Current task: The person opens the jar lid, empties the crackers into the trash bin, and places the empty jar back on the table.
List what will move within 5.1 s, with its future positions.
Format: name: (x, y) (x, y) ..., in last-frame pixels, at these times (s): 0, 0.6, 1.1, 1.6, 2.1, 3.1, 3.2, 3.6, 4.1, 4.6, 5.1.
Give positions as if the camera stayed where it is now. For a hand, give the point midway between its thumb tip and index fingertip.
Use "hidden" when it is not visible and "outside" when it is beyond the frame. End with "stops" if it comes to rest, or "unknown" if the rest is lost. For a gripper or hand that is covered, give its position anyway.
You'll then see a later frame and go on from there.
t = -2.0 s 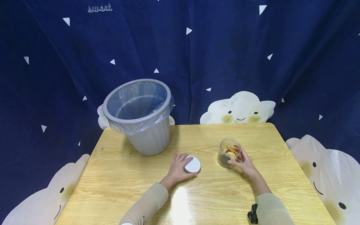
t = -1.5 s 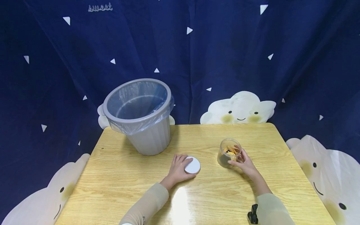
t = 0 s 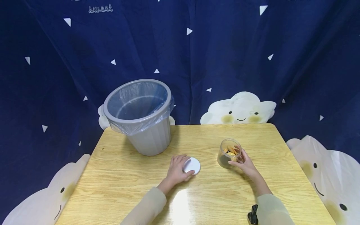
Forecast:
left hand: (194, 164) (172, 152) (147, 145) (127, 139) (108, 129) (101, 100) (102, 100) (106, 98) (110, 99) stops

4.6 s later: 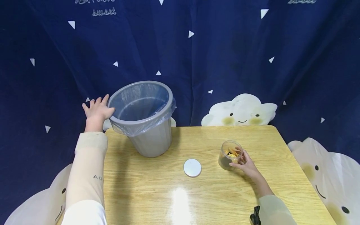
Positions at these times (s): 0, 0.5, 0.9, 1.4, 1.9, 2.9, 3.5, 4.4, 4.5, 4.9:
clear plastic jar: (231, 155) (231, 155) (231, 155) (230, 155) (229, 155) (227, 139) (223, 120) (208, 98) (207, 97) (202, 89)
bunch of golden crackers: (232, 154) (232, 154) (232, 154) (231, 154) (230, 155) (228, 141) (225, 123) (210, 102) (209, 100) (205, 92)
right hand: (235, 155) (235, 156) (235, 156) (234, 154) (231, 153) (228, 136) (225, 118) (210, 96) (209, 94) (204, 86)

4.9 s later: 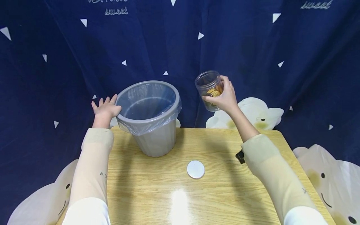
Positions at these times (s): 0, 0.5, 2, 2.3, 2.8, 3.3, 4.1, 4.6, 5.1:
clear plastic jar: (210, 91) (203, 84) (180, 86) (180, 87) (178, 88) (176, 88) (172, 88) (170, 89) (168, 82)
bunch of golden crackers: (213, 94) (208, 86) (180, 84) (178, 87) hidden hidden (161, 99) (161, 101) hidden
right hand: (212, 88) (204, 81) (175, 85) (174, 86) (171, 87) (169, 89) (167, 92) (166, 89) (162, 86)

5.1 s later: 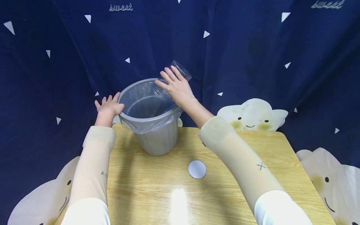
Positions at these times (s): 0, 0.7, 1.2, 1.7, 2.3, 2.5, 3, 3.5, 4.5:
clear plastic jar: (172, 81) (173, 82) (178, 82) (184, 84) (193, 88) (197, 92) (204, 99) (216, 105) (235, 125)
right hand: (166, 85) (167, 85) (174, 84) (180, 85) (190, 90) (193, 93) (203, 99) (216, 106) (237, 126)

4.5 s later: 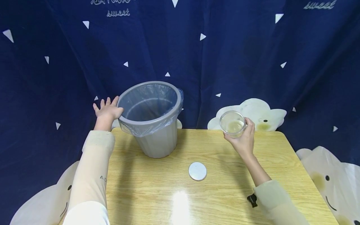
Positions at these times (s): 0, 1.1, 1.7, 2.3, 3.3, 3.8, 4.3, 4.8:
clear plastic jar: (233, 125) (238, 150) (236, 157) stops
right hand: (235, 126) (239, 150) (237, 158) (239, 159) (240, 159) (243, 155) (254, 139) (258, 126)

